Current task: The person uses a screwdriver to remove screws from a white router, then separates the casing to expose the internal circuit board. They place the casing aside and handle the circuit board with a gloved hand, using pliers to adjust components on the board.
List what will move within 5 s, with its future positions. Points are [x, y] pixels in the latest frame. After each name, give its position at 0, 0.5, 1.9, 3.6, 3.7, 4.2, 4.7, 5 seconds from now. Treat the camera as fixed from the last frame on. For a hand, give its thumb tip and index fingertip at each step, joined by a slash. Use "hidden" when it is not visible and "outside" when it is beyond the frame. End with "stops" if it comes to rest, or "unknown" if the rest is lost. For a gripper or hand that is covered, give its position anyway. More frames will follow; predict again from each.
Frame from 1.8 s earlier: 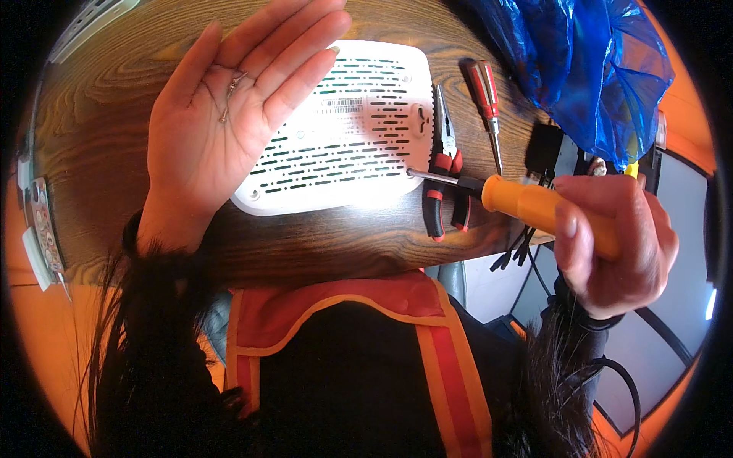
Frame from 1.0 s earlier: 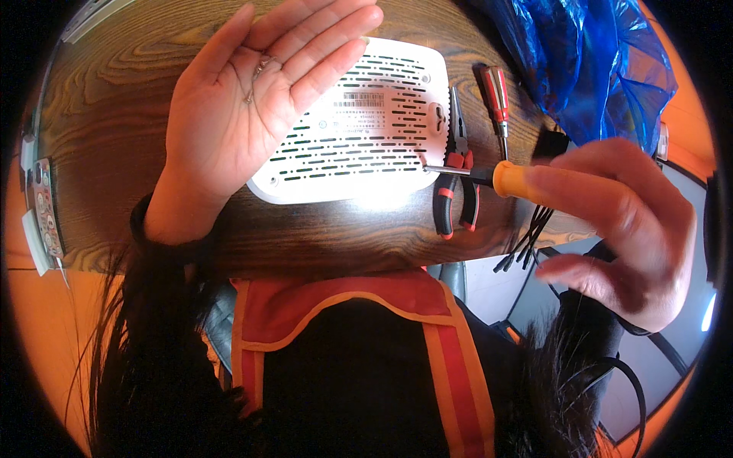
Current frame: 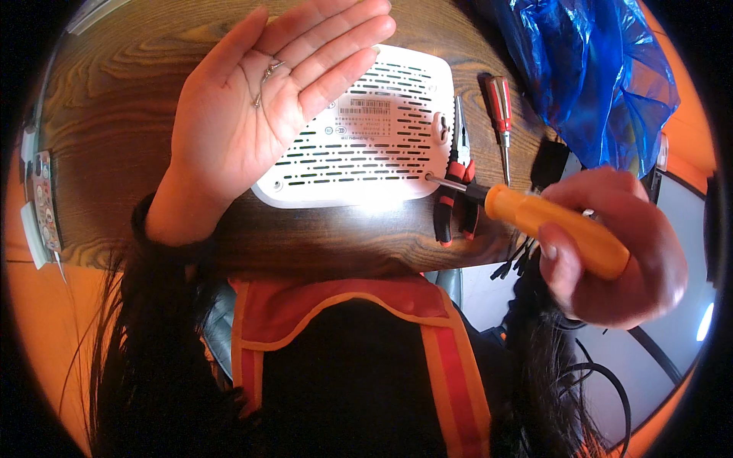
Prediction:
yellow-handled screwdriver: [525, 211] [546, 237] [557, 244] [558, 251] [559, 247] [577, 228] [614, 247] [477, 214]
bunch of small metal screws: [267, 78] [269, 93] hidden hidden hidden [266, 91] [291, 111] [290, 116]
right hand: [578, 268]/[641, 196] [597, 313]/[653, 272] [567, 262]/[652, 236] [596, 296]/[637, 287] [607, 285]/[650, 276] [624, 230]/[677, 196] [641, 236]/[663, 204] [433, 201]/[455, 200]

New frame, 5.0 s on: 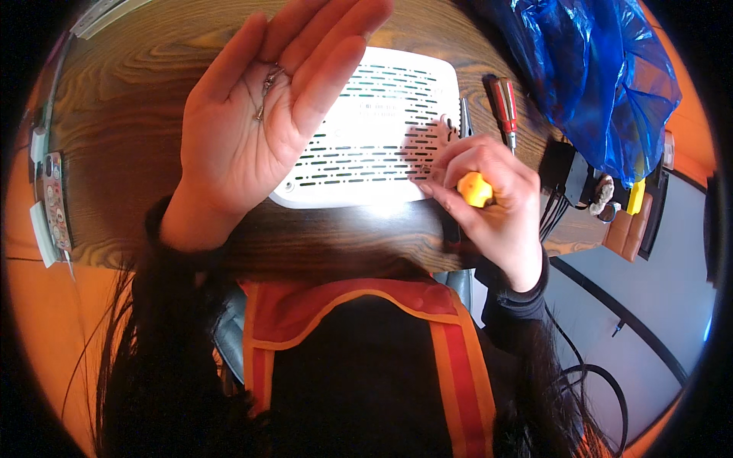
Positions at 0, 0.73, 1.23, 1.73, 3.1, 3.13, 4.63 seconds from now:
white router: [366, 129] [366, 129] [366, 129] [366, 129] [348, 121] stops
yellow-handled screwdriver: [474, 189] [582, 207] [479, 119] [493, 126] stops
bunch of small metal screws: [285, 89] [68, 76] [144, 140] [151, 145] [171, 219] [170, 212] hidden
left hand: [228, 24]/outside [279, 31]/[377, 7] [166, 11]/outside [108, 103]/[124, 53] [140, 149]/[146, 118] [144, 148]/[150, 121] [130, 62]/[115, 47]
right hand: [435, 185]/[455, 182] [537, 184]/[555, 141] [486, 108]/[499, 98] unknown

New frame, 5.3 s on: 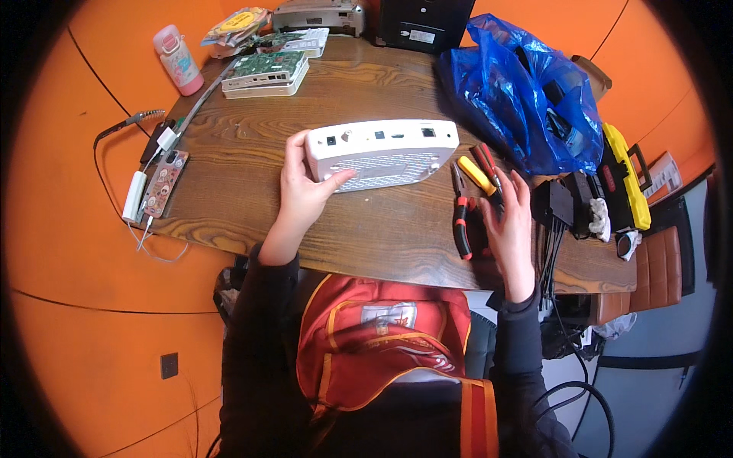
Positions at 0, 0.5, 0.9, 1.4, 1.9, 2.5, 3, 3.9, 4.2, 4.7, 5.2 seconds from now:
white router: [381, 155] [393, 165] [344, 120] [318, 115] [331, 123] [392, 150] [382, 163] stops
red-handled screwdriver: [493, 171] [493, 171] [493, 171] [488, 164] [526, 158] [478, 164] [466, 170] [503, 162] [497, 168] [480, 175] [469, 170]
left hand: [353, 174]/[317, 135] [360, 185]/[324, 145] [293, 141]/[284, 125] [272, 141]/[293, 136] [290, 142]/[312, 140] [286, 141]/[297, 131] [361, 173]/[364, 140] [401, 195]/[399, 145] [409, 185]/[399, 134] stops
right hand: [487, 200]/[500, 167] [486, 203]/[490, 183] [486, 211]/[485, 196] [489, 172]/[493, 165] [506, 160]/[521, 136] [437, 158]/[445, 140] [433, 181]/[429, 149] [513, 158]/[520, 145] [488, 184]/[514, 160] [479, 203]/[496, 174] [467, 203]/[480, 168]

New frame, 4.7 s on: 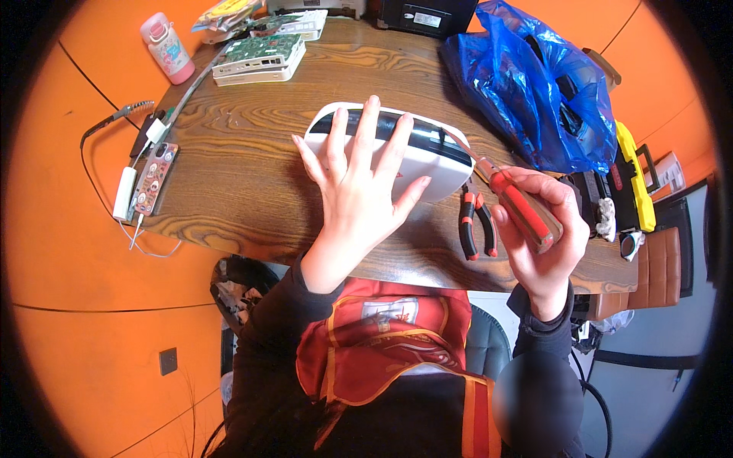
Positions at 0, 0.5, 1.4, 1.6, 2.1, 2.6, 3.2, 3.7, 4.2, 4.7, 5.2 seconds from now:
white router: [389, 150] [389, 153] [408, 203] [405, 202] [360, 194] [354, 220] [353, 222] [350, 216] stops
red-handled screwdriver: [499, 181] [489, 176] [505, 158] [501, 222] [461, 290] [495, 197] [476, 182] [477, 228] [446, 274] [437, 287] [432, 305]
left hand: [417, 178]/[408, 122] [415, 177]/[410, 122] [399, 171]/[377, 133] [362, 178]/[328, 150] [356, 152]/[337, 120] [390, 232]/[367, 170] [388, 231]/[371, 167] [385, 219]/[362, 158] unknown
right hand: [494, 208]/[515, 179] [482, 208]/[500, 173] [514, 153]/[515, 145] [496, 181]/[483, 177] [463, 252]/[451, 254] [504, 190]/[521, 180] [478, 178]/[496, 169] [477, 241]/[497, 230] [454, 283]/[466, 269] [435, 301]/[450, 288] [424, 318]/[442, 306]

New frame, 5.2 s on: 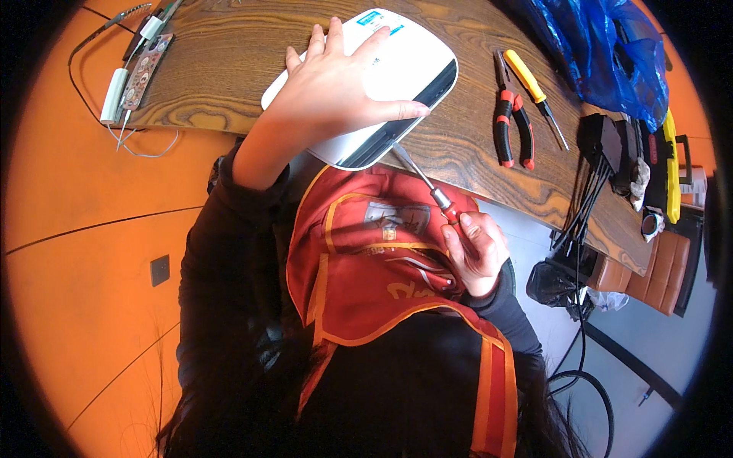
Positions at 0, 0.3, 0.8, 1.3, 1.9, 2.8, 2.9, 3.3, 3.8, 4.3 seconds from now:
white router: [362, 89] [362, 89] [360, 83] [358, 70] [356, 74] [347, 69] [347, 70] [344, 64] [329, 66] [331, 68]
red-handled screwdriver: [449, 211] [458, 200] [418, 194] [482, 152] [456, 135] [453, 99] [462, 104] [466, 134] [424, 140] [427, 127]
left hand: [404, 111]/[380, 30] [407, 112]/[382, 27] [402, 92]/[366, 27] [408, 80]/[360, 13] [403, 88]/[367, 17] [396, 88]/[358, 17] [396, 88]/[361, 17] [391, 79]/[351, 13] [381, 89]/[351, 11] [395, 87]/[359, 11]
right hand: [436, 228]/[460, 216] [452, 220]/[471, 209] [413, 221]/[422, 198] [496, 157]/[497, 162] [448, 148]/[469, 144] [454, 104]/[465, 91] [464, 110]/[479, 104] [480, 130]/[480, 141] [430, 149]/[443, 144] [422, 137]/[445, 142]

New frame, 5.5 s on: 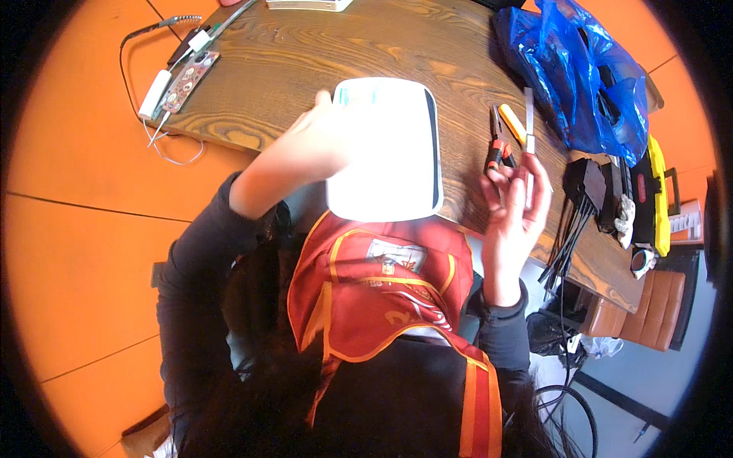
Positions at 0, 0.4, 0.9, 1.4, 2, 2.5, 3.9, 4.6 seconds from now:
white router: [384, 150] [394, 160] [430, 92] [431, 104] [430, 108] stops
red-handled screwdriver: [529, 156] [494, 136] [499, 16] [517, 21] [455, 61] [452, 57] [564, 127] [544, 121]
left hand: [359, 149]/[362, 120] [382, 105]/[362, 83] [396, 109]/[349, 85] [445, 132]/[458, 90] [443, 141]/[453, 95] [462, 156]/[460, 91] [440, 133]/[458, 82] [441, 115]/[453, 79]
right hand: [514, 180]/[525, 158] [492, 152]/[495, 135] [517, 41]/[502, 18] [512, 60]/[498, 45] [469, 86]/[463, 82] [469, 81]/[461, 74] [597, 132]/[591, 127] [550, 154]/[577, 123]

